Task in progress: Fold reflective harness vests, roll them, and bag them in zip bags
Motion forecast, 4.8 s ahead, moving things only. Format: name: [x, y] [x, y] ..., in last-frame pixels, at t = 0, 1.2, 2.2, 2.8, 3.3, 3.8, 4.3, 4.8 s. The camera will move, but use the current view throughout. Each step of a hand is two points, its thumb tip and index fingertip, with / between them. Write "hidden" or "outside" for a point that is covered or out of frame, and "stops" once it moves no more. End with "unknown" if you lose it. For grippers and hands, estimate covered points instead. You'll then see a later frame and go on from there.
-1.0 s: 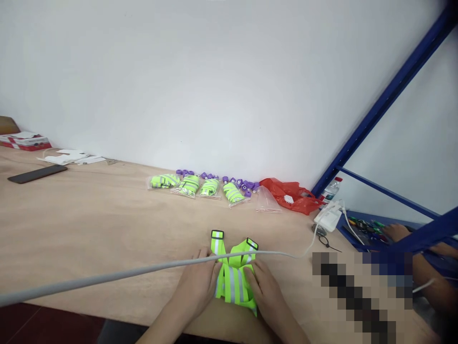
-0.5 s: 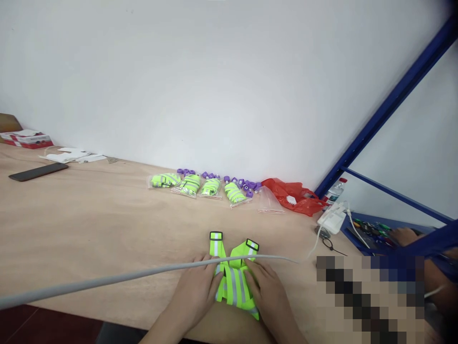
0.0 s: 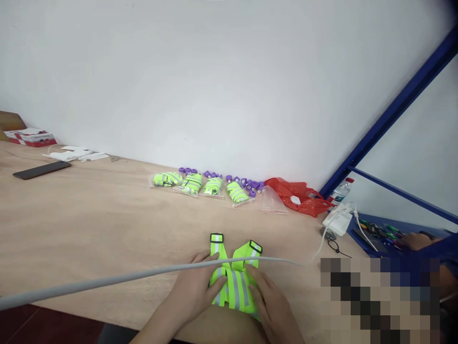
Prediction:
neon green reflective harness vest: [235, 283] [236, 284] [236, 285] [238, 279] [239, 275] [236, 266] [237, 257] [234, 254]
left hand: [223, 277]/[228, 267] [221, 293]/[230, 257] [222, 302]/[231, 282] [226, 286]/[235, 267] [223, 279]/[229, 266] [224, 259]/[221, 265] [225, 242]/[220, 245] [225, 239]/[216, 240]
right hand: [248, 286]/[241, 268] [238, 321]/[235, 280] [242, 308]/[240, 275] [252, 296]/[250, 267] [245, 289]/[241, 265] [246, 274]/[243, 254] [246, 260]/[246, 245] [245, 252]/[245, 236]

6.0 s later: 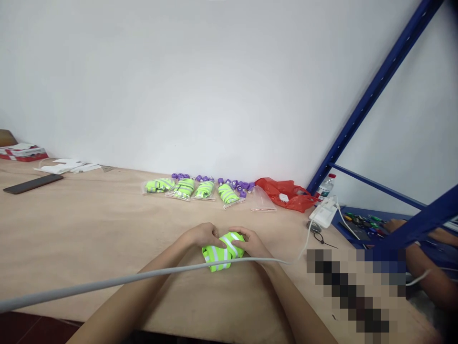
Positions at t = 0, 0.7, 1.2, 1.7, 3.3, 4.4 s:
neon green reflective harness vest: [224, 250] [228, 247] [233, 245] [238, 251] [250, 236] hidden
left hand: [226, 248]/[216, 243] [226, 256]/[220, 240] [226, 253]/[230, 236] [232, 255]/[233, 247] [244, 231]/[246, 224] [250, 223]/[255, 215]
right hand: [233, 242]/[229, 230] [234, 242]/[231, 225] [243, 238]/[237, 234] [243, 241]/[244, 239] [248, 232]/[256, 230] unknown

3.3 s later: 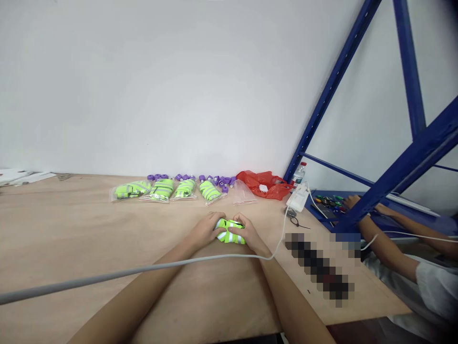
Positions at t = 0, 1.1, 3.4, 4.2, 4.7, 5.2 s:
neon green reflective harness vest: [231, 231] hidden [242, 219] [214, 252] [211, 250] [217, 234]
clear plastic zip bag: [242, 193] [242, 193] [191, 216] [180, 216] [190, 215] [195, 211]
left hand: [225, 227]/[227, 220] [232, 217]/[237, 209] [171, 206]/[173, 210] [162, 205]/[164, 210] [172, 210]/[175, 211] [181, 212]/[192, 216]

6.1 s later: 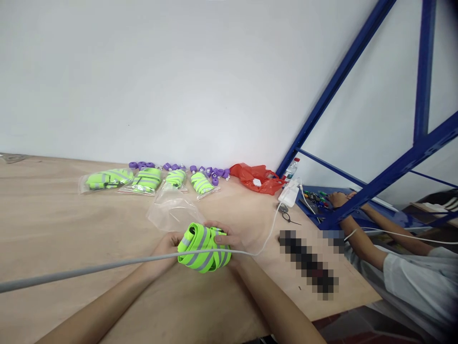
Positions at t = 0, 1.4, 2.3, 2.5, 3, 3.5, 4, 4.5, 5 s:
neon green reflective harness vest: [204, 248] [209, 241] [198, 254] [198, 259] [195, 265] [200, 257] [202, 253] [204, 248] [215, 227]
clear plastic zip bag: [175, 211] [193, 199] [183, 205] [181, 205] [184, 207] [174, 205] [171, 209] [168, 211] [171, 218]
left hand: [200, 249]/[195, 255] [188, 228]/[191, 217] [178, 217]/[187, 218] [176, 219]/[184, 223] [172, 217]/[181, 222] [178, 219]/[183, 221] [174, 219]/[180, 217] [159, 208]/[168, 206] [164, 240]/[176, 226]
right hand: [214, 240]/[203, 224] [217, 235]/[209, 220] [205, 245]/[199, 234] [204, 248]/[195, 233] [203, 256]/[191, 243] [207, 246]/[198, 230] [208, 244]/[200, 231] [210, 241]/[200, 226] [223, 222]/[215, 209]

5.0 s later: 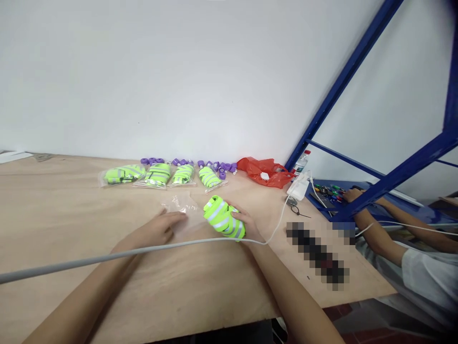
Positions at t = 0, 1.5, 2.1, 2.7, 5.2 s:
neon green reflective harness vest: [224, 218] [200, 227] [201, 232] [199, 232] [211, 282]
clear plastic zip bag: [182, 209] [181, 210] [180, 209] [179, 208] [160, 269]
left hand: [176, 229]/[187, 217] [190, 226]/[194, 227] [187, 232]/[196, 228] [188, 233]/[195, 229] [186, 280]/[208, 225]
right hand: [231, 213]/[223, 201] [208, 237]/[194, 224] [209, 244]/[192, 227] [203, 242]/[191, 222] [220, 293]/[196, 277]

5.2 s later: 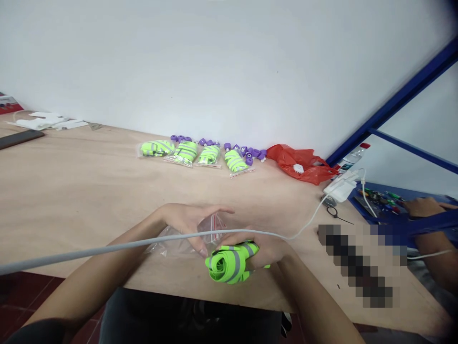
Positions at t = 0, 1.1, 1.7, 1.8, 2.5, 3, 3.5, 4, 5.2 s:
neon green reflective harness vest: [231, 263] [220, 225] [217, 218] [219, 217] [219, 217] [221, 218] [222, 215] [221, 217] [208, 214]
clear plastic zip bag: [185, 239] [184, 210] [185, 214] [186, 213] [185, 208] stops
left hand: [208, 254]/[233, 209] [215, 237]/[232, 201] [214, 231]/[225, 196] [213, 232]/[223, 195] [213, 231]/[223, 198] [219, 237]/[231, 201] [217, 234]/[227, 201] [222, 225]/[223, 208] [210, 229]/[225, 204]
right hand: [239, 275]/[216, 254] [226, 228]/[213, 219] [221, 228]/[218, 205] [222, 228]/[222, 204] [224, 227]/[217, 216] [220, 225]/[215, 214] [226, 220]/[222, 210] [222, 225]/[216, 213] [219, 227]/[210, 215]

